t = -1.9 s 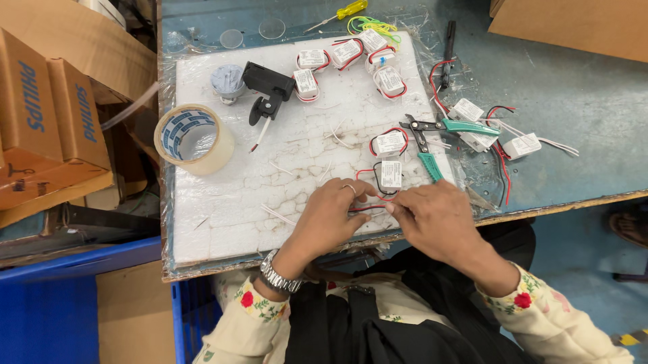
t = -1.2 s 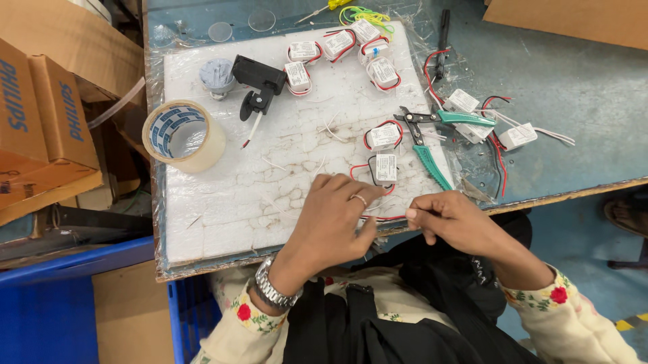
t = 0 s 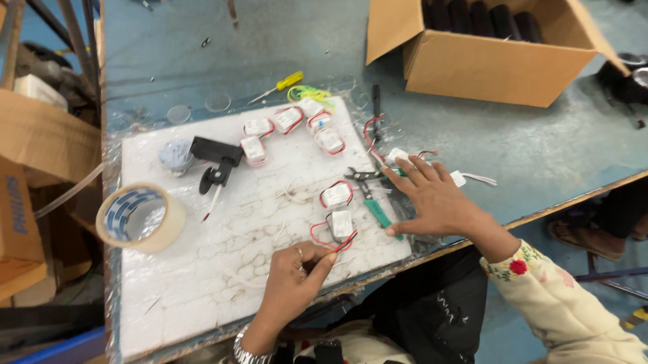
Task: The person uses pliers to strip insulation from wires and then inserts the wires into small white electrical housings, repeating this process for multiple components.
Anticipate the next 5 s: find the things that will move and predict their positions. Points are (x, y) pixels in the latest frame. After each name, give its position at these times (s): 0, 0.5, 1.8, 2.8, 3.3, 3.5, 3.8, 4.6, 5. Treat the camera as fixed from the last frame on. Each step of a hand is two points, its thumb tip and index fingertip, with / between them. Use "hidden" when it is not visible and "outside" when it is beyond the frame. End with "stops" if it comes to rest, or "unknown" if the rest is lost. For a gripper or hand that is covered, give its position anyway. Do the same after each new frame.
green-handled wire stripper pliers: (373, 192) (359, 187) (332, 243) (352, 245) (389, 222) (395, 223) (387, 209) (395, 212) (395, 212)
white LED driver with wires: (341, 223) (341, 223) (341, 223) (341, 223) (341, 223) (341, 223) (341, 223) (364, 229) (384, 239)
left hand: (332, 258)/(331, 258) (332, 251)/(334, 252) (317, 235)/(322, 234) (320, 235)/(322, 234) (302, 208)/(300, 202) (313, 230)/(310, 219) (340, 247)/(331, 251) (360, 243)/(355, 230) (350, 244)/(355, 244)
right hand: (388, 229)/(386, 167) (393, 210)/(383, 151) (396, 272)/(356, 224) (394, 266)/(354, 225) (430, 270)/(385, 210) (410, 256)/(401, 197) (377, 229)/(380, 191) (366, 253)/(370, 232) (377, 252)/(387, 224)

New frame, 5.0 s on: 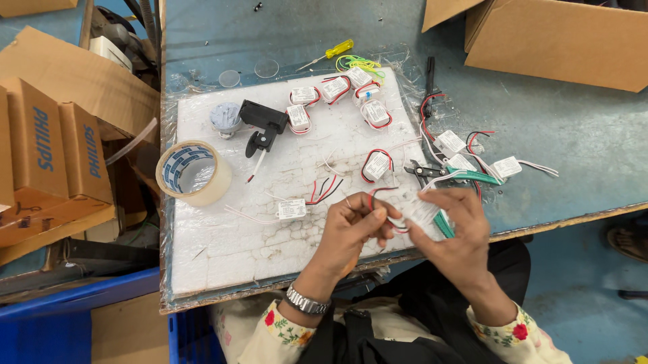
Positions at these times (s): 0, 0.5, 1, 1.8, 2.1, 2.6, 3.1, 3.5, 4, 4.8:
white LED driver with wires: (419, 210) (414, 230) (407, 240) (374, 250) (382, 249) (395, 248) (390, 250) (374, 257) (375, 261) (378, 271)
left hand: (384, 212)/(388, 212) (366, 199)/(374, 193) (348, 180)/(356, 177) (383, 207)/(390, 207) (394, 224)/(399, 226) (412, 251)/(410, 225) (402, 253)/(413, 236) (374, 243)/(380, 211) (399, 261)/(378, 212) (396, 279)/(386, 233)
right hand: (410, 223)/(424, 195) (402, 245)/(405, 215) (387, 242)/(413, 221) (398, 210)/(385, 200) (400, 202)/(394, 211) (415, 175)/(406, 179) (416, 161)/(408, 163) (457, 168)/(451, 165) (398, 220)/(392, 219) (421, 177)/(427, 188)

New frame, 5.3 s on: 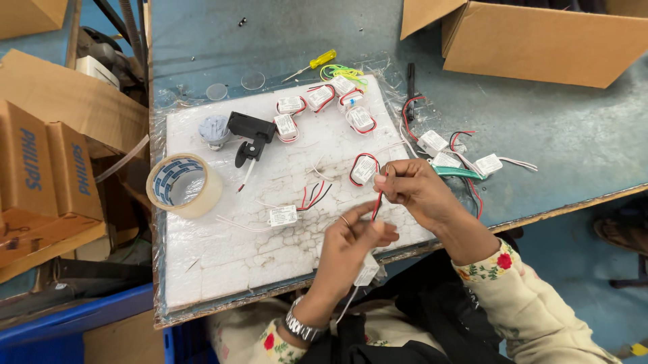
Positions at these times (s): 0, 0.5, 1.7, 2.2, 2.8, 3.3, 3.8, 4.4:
green-handled wire stripper pliers: (441, 174) (441, 174) (377, 172) (382, 181) (385, 184) (392, 183) (398, 190) (426, 189)
white LED driver with wires: (366, 269) (363, 265) (362, 235) (364, 236) (364, 238) (365, 238) (365, 237) hidden
left hand: (382, 226)/(383, 205) (369, 209)/(374, 212) (365, 179)/(370, 181) (369, 181)/(374, 184) (367, 182)/(373, 187) (366, 182)/(372, 187) (364, 182)/(369, 184) (351, 165)/(364, 149)
right hand: (379, 180)/(396, 192) (420, 154)/(413, 158) (439, 232)/(402, 180) (434, 223)/(391, 174) (433, 222)/(390, 177) (429, 219)/(390, 180) (426, 221)/(388, 184) (426, 222)/(425, 160)

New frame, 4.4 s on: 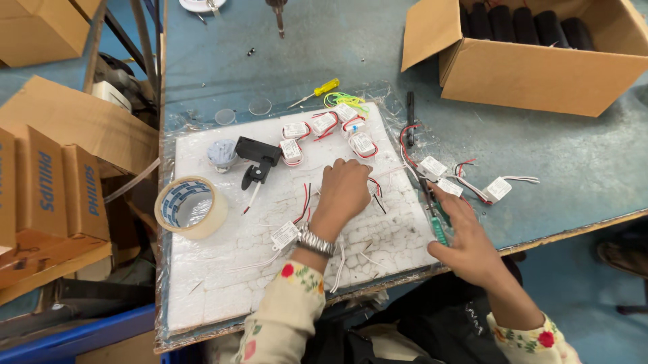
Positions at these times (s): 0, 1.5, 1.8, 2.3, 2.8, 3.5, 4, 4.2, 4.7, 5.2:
green-handled wire stripper pliers: (435, 215) (421, 208) stops
white LED driver with wires: (370, 189) (367, 239) (389, 234) (390, 216) (399, 223) (390, 243) (402, 240) (412, 228) (401, 223) (393, 238)
left hand: (357, 186)/(370, 171) (361, 218)/(366, 217) (383, 188)/(385, 189) (365, 162)/(368, 162) (368, 162)/(369, 171) (353, 153)/(358, 160) (341, 141)/(353, 156) (394, 198)/(396, 203) (393, 187)/(395, 188) (388, 182)/(385, 189)
right hand: (433, 246)/(432, 184) (397, 256)/(396, 210) (392, 240)/(387, 225) (384, 218)/(398, 208) (385, 222)/(397, 209) (374, 242)/(388, 228) (380, 244)/(400, 229) (387, 229)/(407, 214) (383, 227)/(390, 217) (398, 208)/(395, 188)

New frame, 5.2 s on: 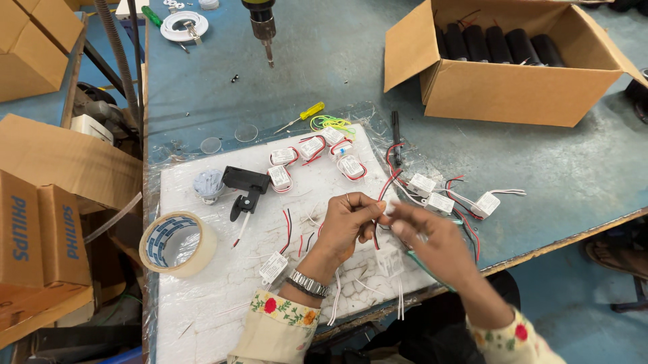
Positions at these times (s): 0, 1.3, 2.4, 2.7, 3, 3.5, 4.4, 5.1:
green-handled wire stripper pliers: (420, 257) (420, 257) (420, 200) (403, 219) (406, 213) (399, 214) (407, 217) (395, 287)
white LED driver with wires: (390, 261) (370, 251) (366, 248) (367, 248) (369, 249) (370, 251) (372, 252) (373, 240)
left hand: (381, 204)/(378, 211) (377, 202)/(378, 208) (370, 197)/(372, 200) (370, 198)/(373, 200) (374, 197)/(377, 197) (379, 201)/(383, 200) (377, 201)/(381, 200) (364, 195)/(365, 192)
right hand: (392, 230)/(388, 209) (425, 179)/(421, 171) (435, 209)/(428, 184) (428, 233)/(418, 202) (442, 241)/(407, 202) (428, 236)/(399, 196) (430, 238)/(396, 204) (410, 304)/(361, 248)

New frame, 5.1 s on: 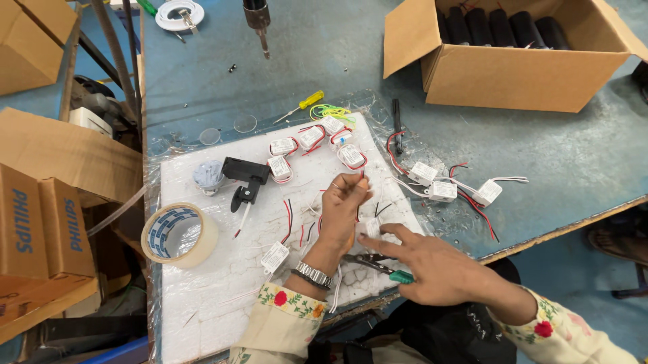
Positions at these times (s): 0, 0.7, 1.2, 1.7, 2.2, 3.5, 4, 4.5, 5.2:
green-handled wire stripper pliers: (385, 269) (373, 265) (370, 268) (365, 265) (474, 289) (452, 261) (399, 257) (404, 251) (399, 250)
white LED driver with wires: (422, 173) (422, 173) (422, 173) (422, 173) (422, 173) (424, 220) (386, 227) (395, 223) (388, 223)
left hand: (362, 183)/(363, 180) (351, 178)/(349, 184) (353, 181)/(350, 183) (346, 180)/(343, 177) (384, 159)/(376, 148) (435, 204)/(434, 200) (353, 153)/(351, 158) (386, 189)/(393, 190) (389, 199)/(383, 191)
right hand: (408, 290)/(358, 236) (392, 289)/(358, 228) (386, 289)/(358, 233) (384, 289)/(353, 236) (486, 316)/(454, 257) (482, 275)/(419, 247) (423, 281)/(383, 250) (423, 276)/(384, 244) (419, 275)/(382, 243)

